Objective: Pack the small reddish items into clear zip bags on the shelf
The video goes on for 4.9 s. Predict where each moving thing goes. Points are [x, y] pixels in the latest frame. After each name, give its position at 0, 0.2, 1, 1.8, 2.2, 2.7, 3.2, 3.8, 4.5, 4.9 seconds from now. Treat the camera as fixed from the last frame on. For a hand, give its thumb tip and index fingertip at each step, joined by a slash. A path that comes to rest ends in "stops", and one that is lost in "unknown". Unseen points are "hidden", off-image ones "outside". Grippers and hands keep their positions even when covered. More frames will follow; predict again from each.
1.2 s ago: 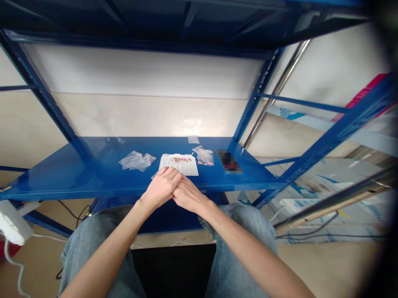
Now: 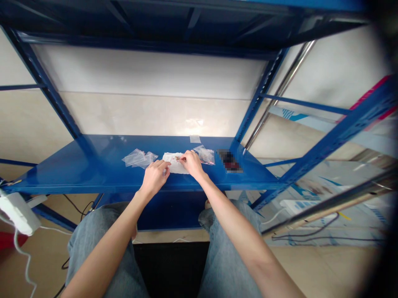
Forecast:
clear zip bag: [165, 171] [163, 171] [162, 170] [158, 169] [164, 183] [165, 184] [176, 176] [174, 178] [181, 182] [178, 182]
left hand: [167, 168]/[171, 166] [165, 168]/[167, 169] [168, 169]/[167, 169] [168, 164]/[167, 165] [172, 168]/[173, 170] [178, 173]/[178, 176] [186, 184]/[189, 183] [170, 162]/[170, 172] [179, 168]/[178, 174] [175, 168]/[174, 175]
right hand: [180, 160]/[180, 161] [176, 155]/[176, 156] [178, 159]/[178, 160] [186, 155]/[185, 156] [183, 156]/[181, 158] [169, 165]/[167, 168] [181, 161]/[181, 162] [179, 166]/[179, 170] [178, 166]/[181, 174] [178, 166]/[177, 173]

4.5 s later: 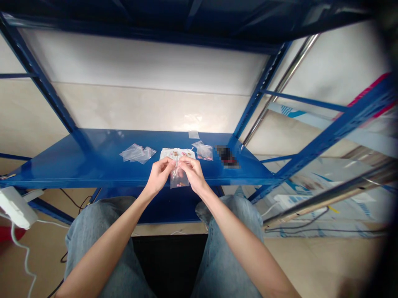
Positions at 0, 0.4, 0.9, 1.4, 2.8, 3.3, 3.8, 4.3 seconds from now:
clear zip bag: [179, 176] [177, 177] [207, 152] stops
clear zip bag: hidden hidden hidden [136, 152] [169, 167] [166, 167] [163, 167] [161, 167]
left hand: [178, 163]/[177, 169] [174, 163]/[172, 170] [140, 147]/[145, 153] [139, 156]/[135, 145] [169, 171]/[175, 160] [175, 177]/[179, 177] [159, 162]/[160, 164] [166, 166]/[169, 163]
right hand: [177, 161]/[179, 169] [177, 161]/[176, 168] [214, 142]/[209, 146] [208, 144]/[219, 135] [176, 171]/[168, 172] [170, 184]/[166, 182] [179, 167]/[169, 166] [173, 152]/[171, 153]

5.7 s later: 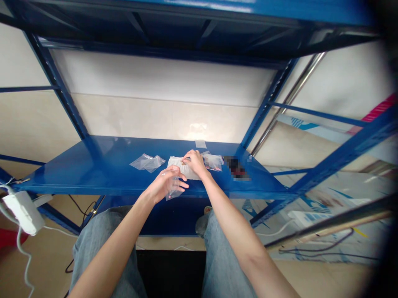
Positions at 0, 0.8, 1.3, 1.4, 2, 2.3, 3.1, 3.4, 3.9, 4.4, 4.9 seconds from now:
clear zip bag: [174, 187] [175, 191] [175, 190] [175, 190] [175, 192] [186, 187] [184, 183] [187, 181] [185, 184] [188, 186] [190, 187]
left hand: [181, 170]/[180, 172] [186, 177]/[185, 179] [184, 176]/[182, 178] [184, 175]/[183, 177] [191, 185]/[190, 184] [194, 191]/[195, 181] [182, 169]/[181, 174] [181, 169]/[180, 174] [182, 168]/[181, 174] [185, 172]/[184, 176] [187, 177]/[183, 183]
right hand: [184, 160]/[183, 160] [183, 167]/[180, 166] [193, 164]/[193, 165] [194, 163]/[193, 165] [180, 176]/[180, 177] [187, 172]/[187, 176] [189, 172]/[190, 178] [191, 169]/[193, 176] [187, 171]/[186, 179] stops

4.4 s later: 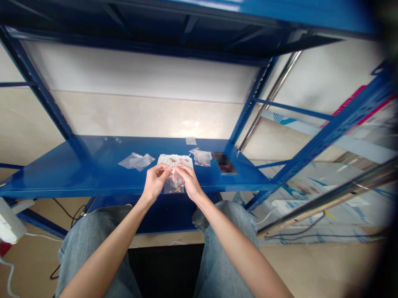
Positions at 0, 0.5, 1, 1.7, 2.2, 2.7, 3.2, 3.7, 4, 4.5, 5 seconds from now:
clear zip bag: [173, 181] [177, 182] [197, 155] [203, 159] stops
clear zip bag: hidden hidden hidden [148, 165] [148, 165] [161, 169] [165, 173] [158, 173] [154, 173] [147, 174] [154, 169]
left hand: [173, 168]/[172, 172] [174, 173]/[172, 179] [148, 161]/[145, 148] [149, 160]/[150, 156] [156, 170]/[156, 159] [167, 171]/[166, 159] [167, 174]/[171, 163] [164, 175]/[168, 169] [167, 179]/[172, 178] [167, 180]/[172, 179] [159, 167]/[160, 167]
right hand: [175, 167]/[175, 173] [174, 169]/[173, 173] [198, 145]/[201, 145] [185, 158]/[182, 150] [183, 162]/[178, 155] [172, 171]/[164, 165] [173, 174]/[162, 174] [171, 181]/[158, 175] [166, 188]/[158, 185] [164, 190]/[159, 189] [181, 159]/[177, 159]

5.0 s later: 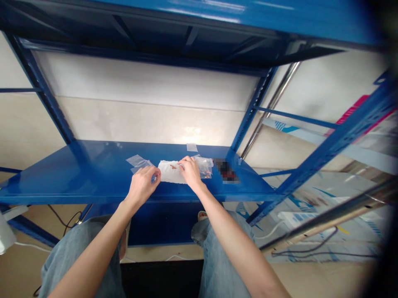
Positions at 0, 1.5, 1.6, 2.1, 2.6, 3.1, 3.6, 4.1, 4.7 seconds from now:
clear zip bag: [154, 176] [163, 194] [163, 195] [159, 197] [160, 197] [159, 196] stops
left hand: [158, 174]/[160, 174] [170, 178]/[171, 177] [168, 176]/[168, 173] [173, 182]/[172, 176] [174, 185]/[174, 177] [173, 184]/[173, 177] [169, 180]/[169, 171] [170, 181]/[170, 172] [173, 182]/[172, 173]
right hand: [182, 166]/[178, 166] [178, 161]/[175, 163] [184, 162]/[180, 163] [182, 166]/[181, 166] [180, 162]/[179, 164] [172, 173]/[169, 173] [173, 166]/[174, 167] [173, 165]/[173, 166] [166, 176]/[164, 176]

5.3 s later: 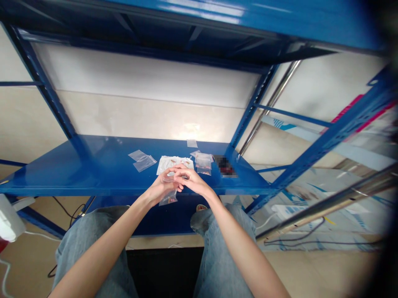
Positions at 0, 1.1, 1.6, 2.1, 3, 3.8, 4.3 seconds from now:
clear zip bag: [168, 194] [172, 181] [174, 185] [173, 185] [169, 187] [202, 159] [203, 161]
left hand: [182, 185]/[180, 171] [170, 166]/[167, 177] [171, 172]/[169, 179] [174, 173]/[171, 182] [170, 173]/[166, 179] [154, 166]/[152, 158] [150, 164]/[150, 164]
right hand: [174, 179]/[174, 184] [178, 169]/[180, 179] [179, 169]/[178, 178] [176, 173]/[175, 181] [176, 172]/[172, 182] [204, 150]/[208, 145] [184, 169]/[179, 159]

